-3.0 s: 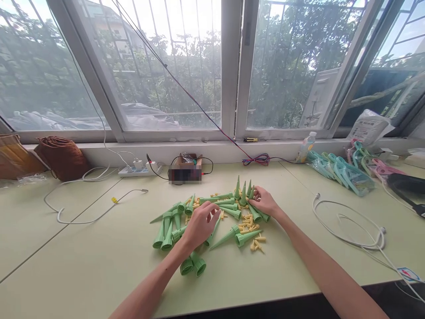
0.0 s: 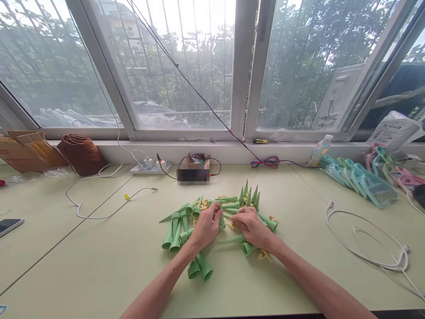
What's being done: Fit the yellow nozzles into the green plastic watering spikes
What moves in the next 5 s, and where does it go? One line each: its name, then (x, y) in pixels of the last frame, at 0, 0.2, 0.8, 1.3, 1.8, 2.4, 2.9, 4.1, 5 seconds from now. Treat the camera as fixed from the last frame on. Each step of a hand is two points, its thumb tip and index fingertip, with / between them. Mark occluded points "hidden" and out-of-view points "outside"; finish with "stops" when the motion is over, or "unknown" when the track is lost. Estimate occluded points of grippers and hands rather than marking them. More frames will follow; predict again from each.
small yellow nozzle: hidden hidden (231, 225) (230, 223) (231, 221) (232, 217) (232, 217) (230, 222) (230, 222)
right hand: (238, 221)/(231, 226) (237, 221)/(232, 225) (233, 229)/(229, 225) (233, 224)/(229, 225) (234, 219)/(230, 223) (237, 215)/(230, 215) (240, 216)/(231, 214) (235, 225)/(227, 222) (235, 226)/(227, 221)

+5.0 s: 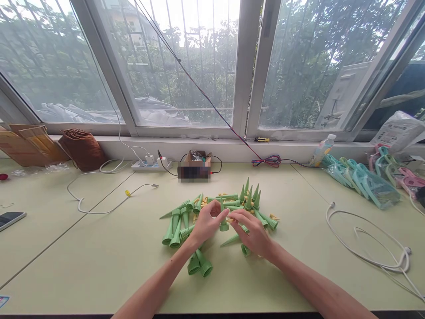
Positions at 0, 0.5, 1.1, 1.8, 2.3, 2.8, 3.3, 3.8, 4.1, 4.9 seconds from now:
right hand: (235, 223)/(227, 219) (237, 218)/(229, 216) (234, 221)/(228, 220) (233, 220)/(229, 219) (229, 224)/(224, 224) (228, 225)/(227, 230) (228, 225)/(227, 228) (229, 226)/(228, 230) (230, 226)/(229, 229) (234, 223)/(229, 225)

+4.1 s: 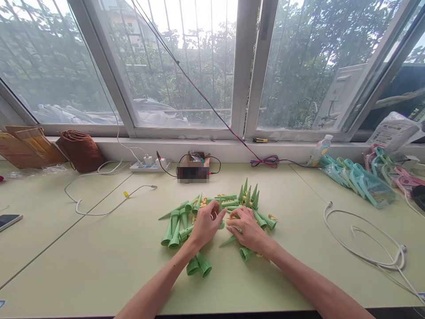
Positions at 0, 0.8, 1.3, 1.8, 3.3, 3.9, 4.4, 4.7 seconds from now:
right hand: (229, 226)/(228, 230) (233, 224)/(228, 225) (237, 222)/(227, 220) (236, 222)/(228, 219) (230, 221)/(225, 220) (234, 218)/(228, 214) (232, 219)/(229, 218) (234, 218)/(224, 217)

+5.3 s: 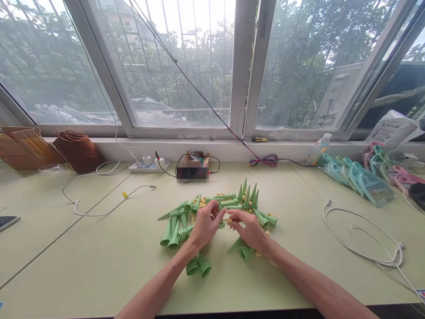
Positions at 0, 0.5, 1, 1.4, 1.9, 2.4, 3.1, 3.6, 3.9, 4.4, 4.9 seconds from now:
green plastic watering spike: (222, 222) (222, 221) (224, 216) (225, 210) (226, 210) (226, 210) (229, 212) (232, 210) (233, 211) (232, 216) (232, 216)
small yellow nozzle: (229, 221) (228, 221) (231, 218) (233, 211) (234, 210) stops
left hand: (225, 209)/(218, 215) (225, 209)/(218, 216) (226, 208)/(220, 212) (227, 211)/(226, 209) (229, 213)/(225, 214) (228, 213)/(224, 215) (229, 215)/(231, 212) (230, 214)/(230, 206) (228, 208)/(228, 206) (230, 211)/(225, 211) (231, 215)/(226, 209)
right hand: (230, 221)/(225, 215) (229, 222)/(228, 222) (231, 219)/(231, 225) (235, 213)/(233, 217) (235, 213)/(237, 221) (235, 213)/(237, 222) (236, 213)/(238, 222) (239, 210)/(240, 218) (241, 210)/(241, 218) (238, 213)/(239, 221) (237, 213)/(240, 222)

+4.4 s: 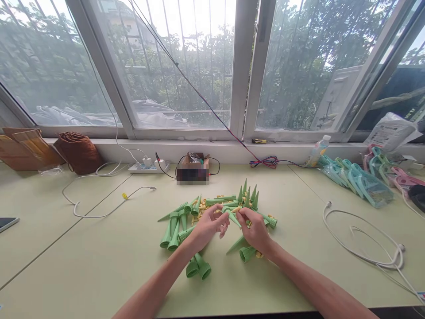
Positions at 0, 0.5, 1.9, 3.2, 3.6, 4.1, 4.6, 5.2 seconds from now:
green plastic watering spike: (232, 217) (233, 218) (230, 213) (228, 210) (229, 208) (228, 208) (230, 211) (230, 211)
left hand: (230, 212)/(226, 212) (232, 217)/(226, 211) (224, 206)/(228, 206) (232, 221)/(229, 205) (234, 220)/(223, 195) (233, 219)/(231, 213) (231, 218)/(235, 209) (233, 221)/(236, 211)

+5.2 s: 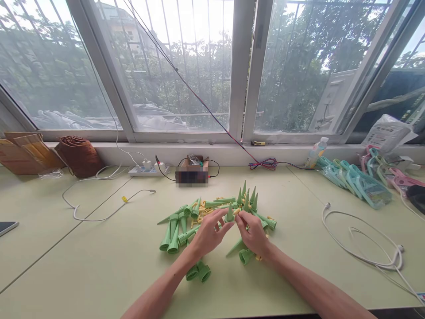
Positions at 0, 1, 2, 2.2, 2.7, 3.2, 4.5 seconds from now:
green plastic watering spike: (230, 214) (235, 215) (234, 221) stops
left hand: (233, 223)/(235, 213) (229, 215)/(232, 207) (232, 217)/(230, 210) (232, 218)/(230, 209) stops

